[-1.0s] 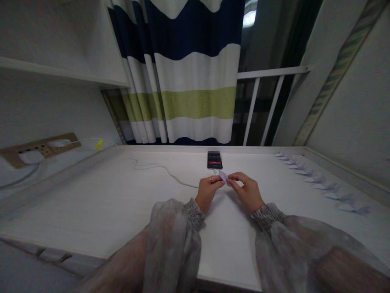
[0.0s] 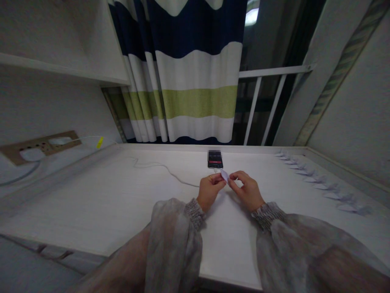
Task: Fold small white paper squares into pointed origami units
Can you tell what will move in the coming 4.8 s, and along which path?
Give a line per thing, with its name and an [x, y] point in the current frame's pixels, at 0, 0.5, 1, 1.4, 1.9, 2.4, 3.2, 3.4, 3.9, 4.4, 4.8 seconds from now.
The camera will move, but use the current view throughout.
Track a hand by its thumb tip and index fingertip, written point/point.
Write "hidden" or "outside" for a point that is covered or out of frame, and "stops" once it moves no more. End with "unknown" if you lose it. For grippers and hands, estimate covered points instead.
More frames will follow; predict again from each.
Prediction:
left hand: [230, 181]/[229, 174] [227, 181]/[228, 175] [228, 181]/[230, 178] [228, 181]/[228, 178] [229, 181]/[228, 176] [229, 180]/[224, 178] [228, 181]/[226, 180] [228, 180]/[226, 180] [228, 178]/[220, 173] [229, 180]/[221, 175] [228, 180]/[222, 177]

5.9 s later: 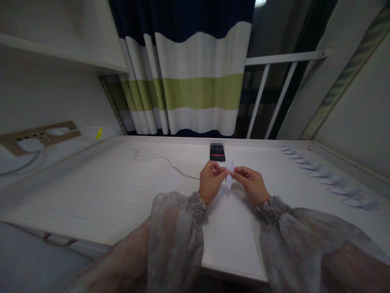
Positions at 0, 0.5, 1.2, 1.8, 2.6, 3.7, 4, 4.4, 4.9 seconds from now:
left hand: [230, 171]/[219, 169] [229, 171]/[216, 168] [234, 176]/[221, 169] [227, 176]/[227, 171] [229, 175]/[230, 174] [233, 177]/[230, 174] [234, 178]/[230, 176] [236, 177]/[231, 174] [231, 172]/[224, 170]
right hand: [229, 173]/[233, 173] [230, 175]/[231, 174] [232, 173]/[237, 165] [232, 172]/[237, 166] [230, 173]/[230, 172] [232, 174]/[229, 174] [231, 174]/[230, 175] [230, 172]/[230, 170] [227, 175]/[229, 175]

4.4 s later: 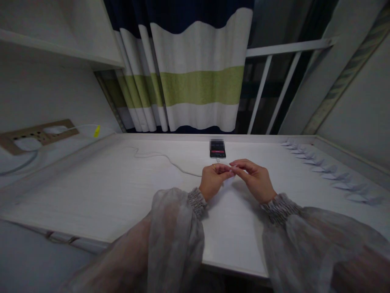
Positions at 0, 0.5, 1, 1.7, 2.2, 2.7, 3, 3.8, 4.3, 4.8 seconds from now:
white folded origami paper: [232, 172] [227, 172] [229, 173] [229, 174] [230, 175] [227, 175] [227, 175] [229, 180] stops
left hand: [237, 173]/[232, 171] [232, 169]/[225, 166] [233, 170]/[227, 166] [234, 171]/[227, 166] [233, 170]/[223, 166] [234, 169]/[231, 169] [234, 170]/[230, 168] [237, 174]/[233, 175] stops

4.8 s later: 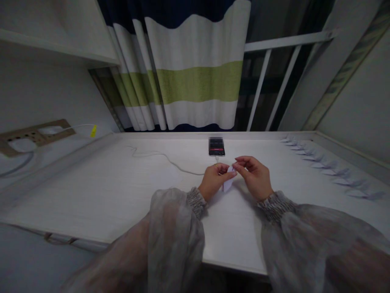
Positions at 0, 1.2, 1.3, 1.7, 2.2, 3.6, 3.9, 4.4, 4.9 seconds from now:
white folded origami paper: [229, 177] [231, 169] [233, 170] [230, 168] [229, 167] [229, 171] stops
left hand: [237, 174]/[231, 171] [229, 169]/[229, 163] [232, 173]/[232, 165] [231, 167]/[228, 167] [232, 168]/[222, 161] [233, 169]/[220, 161] [231, 169]/[218, 161] [233, 171]/[221, 164] [232, 166]/[224, 164]
right hand: [234, 165]/[236, 160] [234, 172]/[231, 166] [235, 171]/[233, 169] [233, 169]/[233, 168] [231, 167]/[232, 167] [232, 166]/[234, 163] [231, 167]/[231, 169] stops

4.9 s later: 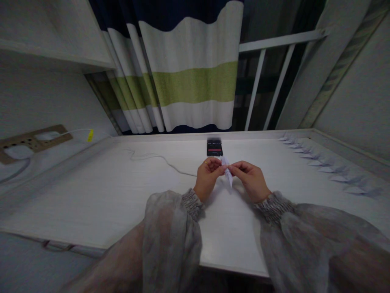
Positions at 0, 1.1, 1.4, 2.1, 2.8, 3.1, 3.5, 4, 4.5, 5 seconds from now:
white folded origami paper: [227, 172] [219, 161] [224, 167] [227, 171] [230, 173] [228, 174] [230, 172] [232, 172] [233, 175] [232, 177]
left hand: [229, 167]/[221, 164] [223, 163]/[221, 165] [225, 166]/[224, 168] [227, 169]/[220, 162] [225, 168]/[227, 166] [225, 169]/[225, 166] [227, 169]/[227, 164] [229, 172]/[226, 166] [231, 174]/[226, 169] [229, 177]/[226, 171]
right hand: [228, 167]/[230, 170] [225, 174]/[219, 170] [236, 173]/[220, 168] [232, 175]/[225, 172] [231, 177]/[227, 173] [231, 182]/[225, 172] [232, 176]/[228, 171] [231, 181]/[226, 170] [232, 174]/[229, 174] [233, 177]/[229, 177]

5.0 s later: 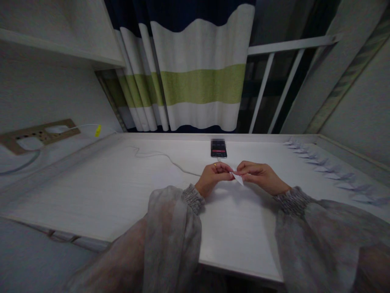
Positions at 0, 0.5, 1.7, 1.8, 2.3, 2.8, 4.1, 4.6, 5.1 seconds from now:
white folded origami paper: [238, 177] [239, 176] [233, 174] [234, 173] [233, 168] [232, 164] [231, 171] stops
left hand: [235, 177]/[232, 172] [239, 178]/[233, 169] [233, 171]/[228, 170] [233, 172]/[227, 170] [235, 171]/[229, 168] [234, 168]/[226, 161] [232, 166]/[231, 171] [232, 165]/[232, 169] [231, 163]/[231, 167]
right hand: [239, 178]/[234, 178] [240, 173]/[233, 172] [237, 175]/[232, 176] [237, 176]/[232, 177] [234, 173]/[236, 174] [234, 170]/[239, 170] [230, 175]/[234, 180] stops

